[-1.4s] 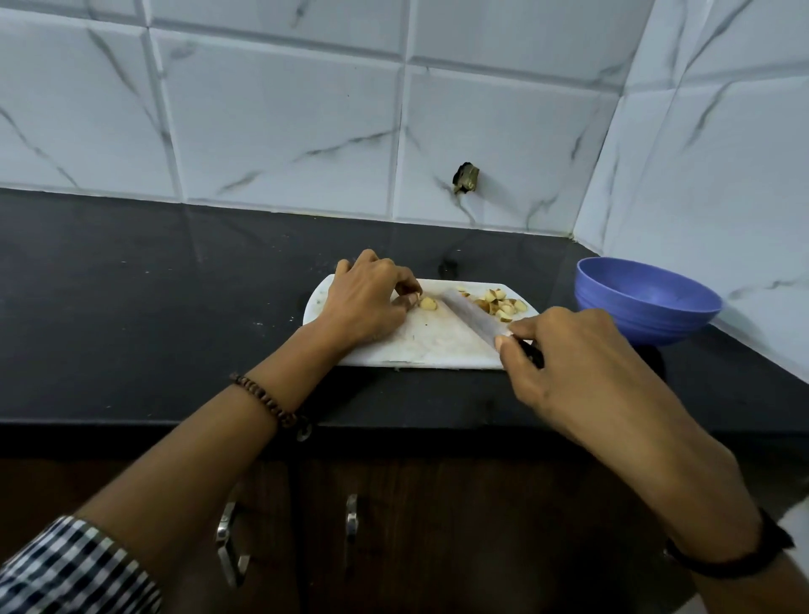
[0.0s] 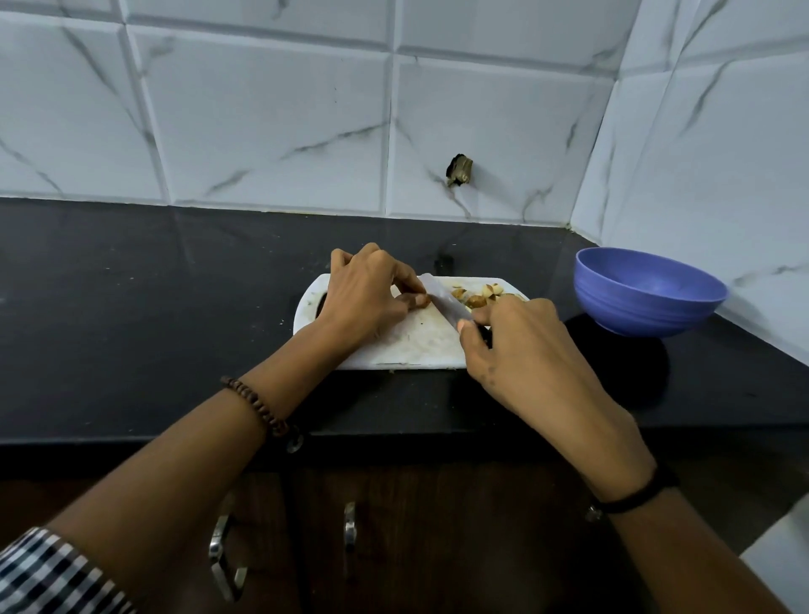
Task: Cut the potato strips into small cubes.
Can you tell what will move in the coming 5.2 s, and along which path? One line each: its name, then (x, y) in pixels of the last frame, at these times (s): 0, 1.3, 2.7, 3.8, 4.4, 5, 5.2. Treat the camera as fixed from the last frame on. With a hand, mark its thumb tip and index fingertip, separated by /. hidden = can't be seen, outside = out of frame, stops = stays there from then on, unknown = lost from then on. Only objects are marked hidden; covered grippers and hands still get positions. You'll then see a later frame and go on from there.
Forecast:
kitchen knife with black handle: (460, 315) (487, 328) (471, 313) (473, 321) (436, 316) (458, 338) (476, 317)
left hand: (425, 289)/(425, 283) (433, 296)/(437, 290) (415, 287)/(408, 282) (409, 286)/(405, 283) (402, 285)/(402, 283) (394, 286)/(405, 286) (380, 274)/(404, 271)
right hand: (460, 313)/(468, 325) (490, 330)/(492, 317) (472, 314)/(481, 303) (477, 319)/(485, 319) (445, 326)/(453, 326) (465, 340)/(471, 335) (481, 316)/(489, 308)

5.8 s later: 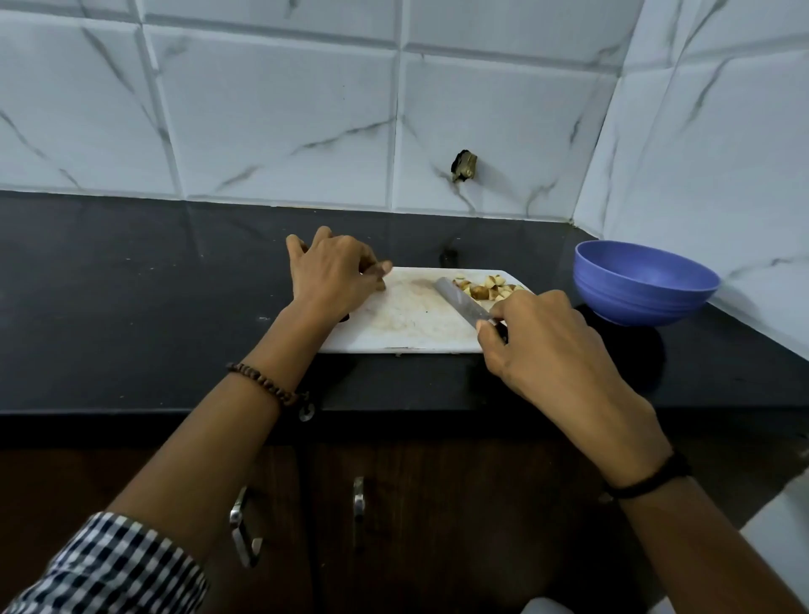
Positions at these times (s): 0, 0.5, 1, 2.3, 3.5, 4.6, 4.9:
kitchen knife with black handle: (474, 313) (477, 306) (471, 301) (440, 311) (444, 320) (438, 296) (449, 314)
potato strip with brown skin: (386, 266) (416, 285) (415, 292) (410, 290) (406, 259) (413, 286) (413, 288)
left hand: (389, 258)/(374, 272) (421, 285)/(419, 253) (408, 277)/(414, 274) (409, 276)/(409, 270) (402, 257)/(403, 237) (412, 284)/(412, 262) (413, 285)/(411, 261)
right hand: (480, 310)/(475, 292) (480, 303)/(487, 298) (473, 303)/(479, 297) (448, 324)/(453, 326) (444, 317)/(451, 322) (450, 302)/(464, 322) (459, 329)/(468, 333)

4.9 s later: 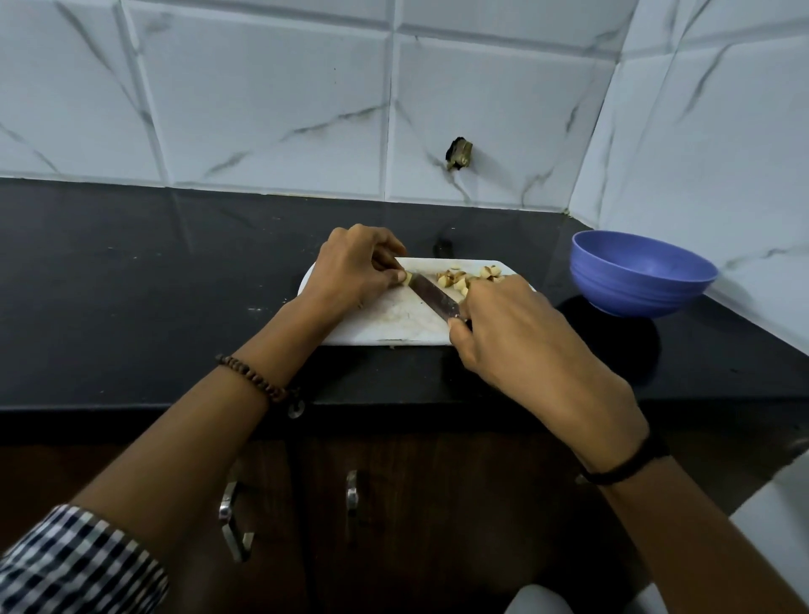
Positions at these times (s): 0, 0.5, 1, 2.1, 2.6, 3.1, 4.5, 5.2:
kitchen knife with black handle: (444, 305) (454, 285) (432, 293) (435, 286) (425, 292) (451, 305) (467, 301) (459, 299)
left hand: (407, 275)/(404, 251) (405, 274)/(402, 245) (403, 274)/(396, 236) (396, 275)/(394, 225) (396, 272)/(394, 229) (381, 268)/(389, 227) (393, 265)/(381, 268) (410, 270)/(401, 279)
right hand: (454, 321)/(463, 325) (459, 289)/(469, 292) (440, 299)/(455, 313) (444, 289)/(453, 291) (439, 301)/(450, 305) (456, 305)/(463, 292) (473, 301)/(482, 297) (462, 299)/(471, 292)

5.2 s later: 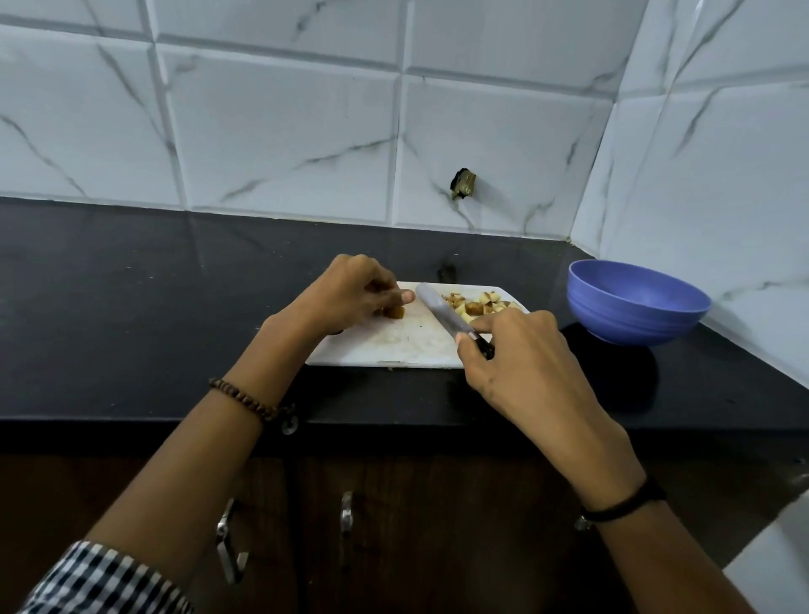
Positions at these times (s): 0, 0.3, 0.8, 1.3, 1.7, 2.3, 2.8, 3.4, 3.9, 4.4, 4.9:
kitchen knife with black handle: (456, 324) (458, 325) (437, 317) (408, 302) (412, 326) (467, 323) (446, 314) (426, 318) (469, 332) (444, 333) (451, 284)
potato strip with brown skin: (394, 311) (400, 310) (400, 304) (396, 304) (393, 303) (403, 304) (409, 302) (405, 303) (410, 304) stops
left hand: (410, 295)/(402, 303) (402, 311)/(401, 303) (403, 303)/(396, 296) (390, 300)/(395, 296) (388, 297)/(392, 293) (410, 295)/(404, 293) (411, 296)/(406, 289) (407, 295)/(407, 289) (404, 294)/(403, 283) (415, 298)/(408, 291) (413, 297)/(417, 289)
right hand: (459, 324)/(468, 317) (462, 326)/(469, 322) (441, 318)/(448, 318) (427, 312)/(427, 323) (420, 350)/(424, 336) (468, 323)/(479, 319) (452, 317)/(461, 315) (435, 334)/(440, 325) (469, 330)/(477, 329) (442, 334)/(450, 330) (442, 312)/(461, 326)

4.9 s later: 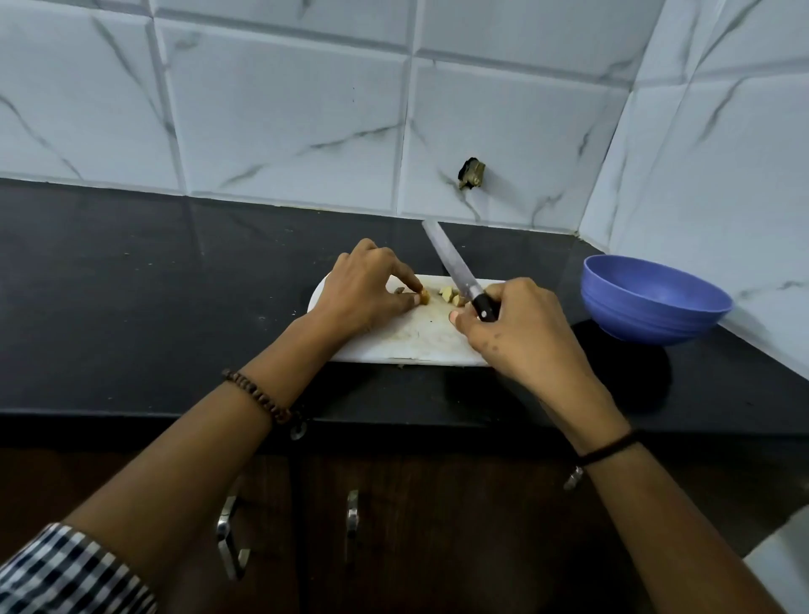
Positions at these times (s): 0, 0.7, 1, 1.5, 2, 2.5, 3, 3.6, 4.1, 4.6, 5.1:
kitchen knife with black handle: (464, 277) (433, 250) (439, 253) (460, 299) (457, 302) (451, 309) (479, 335) (451, 324) (483, 314) (453, 311) (439, 315)
left hand: (422, 290)/(426, 282) (430, 289)/(436, 277) (435, 287)/(439, 279) (439, 289)/(437, 284) (437, 289)/(438, 284) (436, 289)/(438, 287) (426, 286)/(429, 280) (378, 257)/(390, 246) (414, 285)/(418, 278) (413, 283)/(410, 280) (411, 282)/(411, 281)
right hand: (454, 307)/(473, 321) (442, 290)/(439, 283) (444, 294)/(446, 285) (470, 305)/(466, 306) (464, 308)/(471, 329) (460, 318)/(465, 327) (487, 342)/(483, 338) (457, 323)/(459, 317) (487, 313)/(487, 294) (459, 312)/(462, 308) (452, 327)/(462, 338)

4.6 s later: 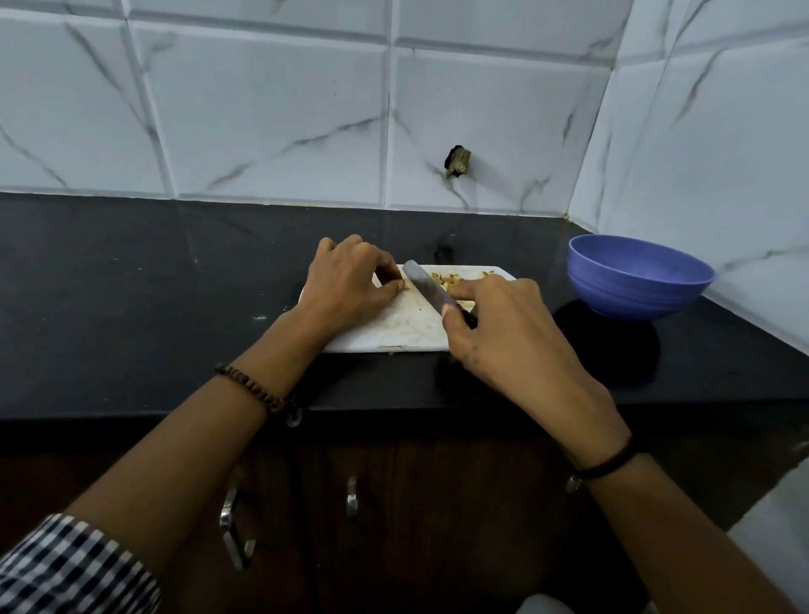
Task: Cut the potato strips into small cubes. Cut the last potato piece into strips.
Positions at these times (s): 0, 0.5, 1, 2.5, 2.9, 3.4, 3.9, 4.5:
kitchen knife with black handle: (440, 297) (426, 302) (469, 292) (464, 310) (446, 291) (430, 285) (405, 269) (423, 299)
larger potato chunk with brown skin: hidden hidden hidden (382, 277) (398, 283) stops
left hand: (401, 273)/(398, 270) (399, 272)/(400, 271) (390, 272)/(395, 266) (386, 270)/(380, 259) (409, 275)/(394, 268) (404, 274)/(394, 267) (400, 272)/(398, 267) (396, 272)/(391, 266)
right hand: (445, 297)/(449, 294) (440, 313)/(449, 323) (472, 293)/(469, 279) (473, 307)/(471, 296) (457, 296)/(459, 302) (438, 287)/(446, 303) (422, 281)/(431, 289) (438, 314)/(454, 321)

